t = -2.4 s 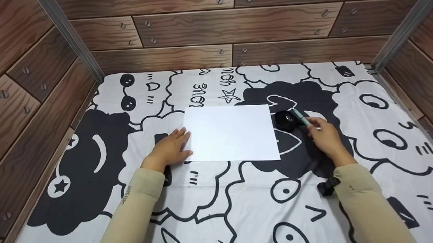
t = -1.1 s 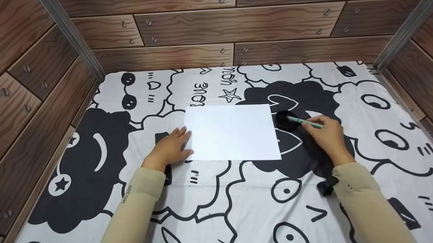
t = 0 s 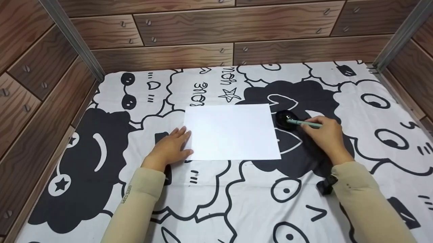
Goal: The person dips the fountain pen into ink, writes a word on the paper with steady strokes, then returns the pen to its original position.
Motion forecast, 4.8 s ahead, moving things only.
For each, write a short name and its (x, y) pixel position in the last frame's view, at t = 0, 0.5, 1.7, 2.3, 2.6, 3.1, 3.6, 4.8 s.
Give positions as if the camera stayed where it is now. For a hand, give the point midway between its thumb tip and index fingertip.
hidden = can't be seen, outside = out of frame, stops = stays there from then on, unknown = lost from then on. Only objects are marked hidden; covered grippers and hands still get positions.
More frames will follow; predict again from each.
green fountain pen: (304, 124) (303, 124) (303, 122) (304, 119) (303, 118) (296, 116) (289, 117) (266, 119)
right hand: (307, 126) (307, 127) (307, 125) (308, 123) (306, 120) (299, 119) (292, 120) (268, 122)

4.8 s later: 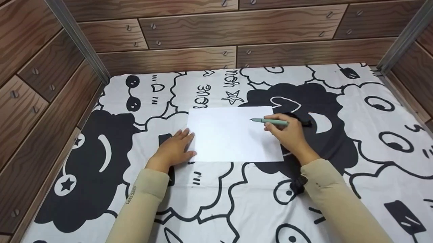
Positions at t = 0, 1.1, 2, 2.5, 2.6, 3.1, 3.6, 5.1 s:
green fountain pen: (269, 121) (248, 123) (240, 126) (240, 126) (241, 126) (245, 126) (250, 126) (262, 126)
right hand: (270, 124) (250, 127) (243, 131) (244, 131) (244, 131) (248, 131) (253, 131) (265, 131)

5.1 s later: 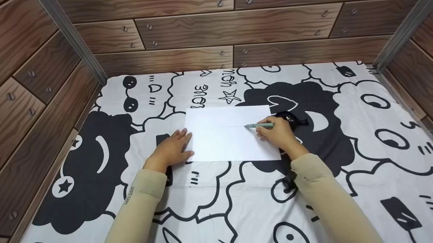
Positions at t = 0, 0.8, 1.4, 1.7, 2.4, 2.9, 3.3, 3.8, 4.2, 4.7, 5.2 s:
green fountain pen: (259, 125) (260, 120) (253, 118) (249, 119) (248, 122) (246, 125) (245, 128) (241, 131) (238, 133) (237, 134) (242, 127)
right hand: (262, 130) (262, 125) (255, 123) (252, 124) (251, 127) (249, 130) (248, 132) (244, 136) (241, 138) (240, 139) (245, 133)

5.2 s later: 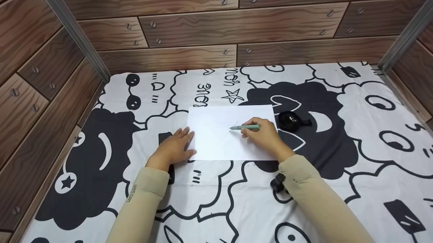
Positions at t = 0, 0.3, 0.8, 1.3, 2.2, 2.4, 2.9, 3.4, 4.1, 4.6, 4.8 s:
green fountain pen: (245, 127) (249, 125) (249, 125) (251, 127) (258, 132) (259, 132) (261, 134) (265, 135) (271, 128) (277, 122) (279, 122)
right hand: (247, 132) (251, 130) (252, 130) (254, 132) (260, 136) (262, 137) (264, 138) (266, 139) (272, 132) (278, 126) (279, 126)

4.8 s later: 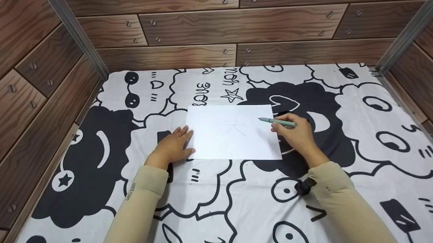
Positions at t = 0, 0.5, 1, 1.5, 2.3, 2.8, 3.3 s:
green fountain pen: (277, 122) (284, 119) (293, 119) (297, 117) (306, 113) (307, 114) (306, 122)
right hand: (278, 125) (284, 123) (293, 121) (298, 119) (312, 119) (313, 122) (312, 130)

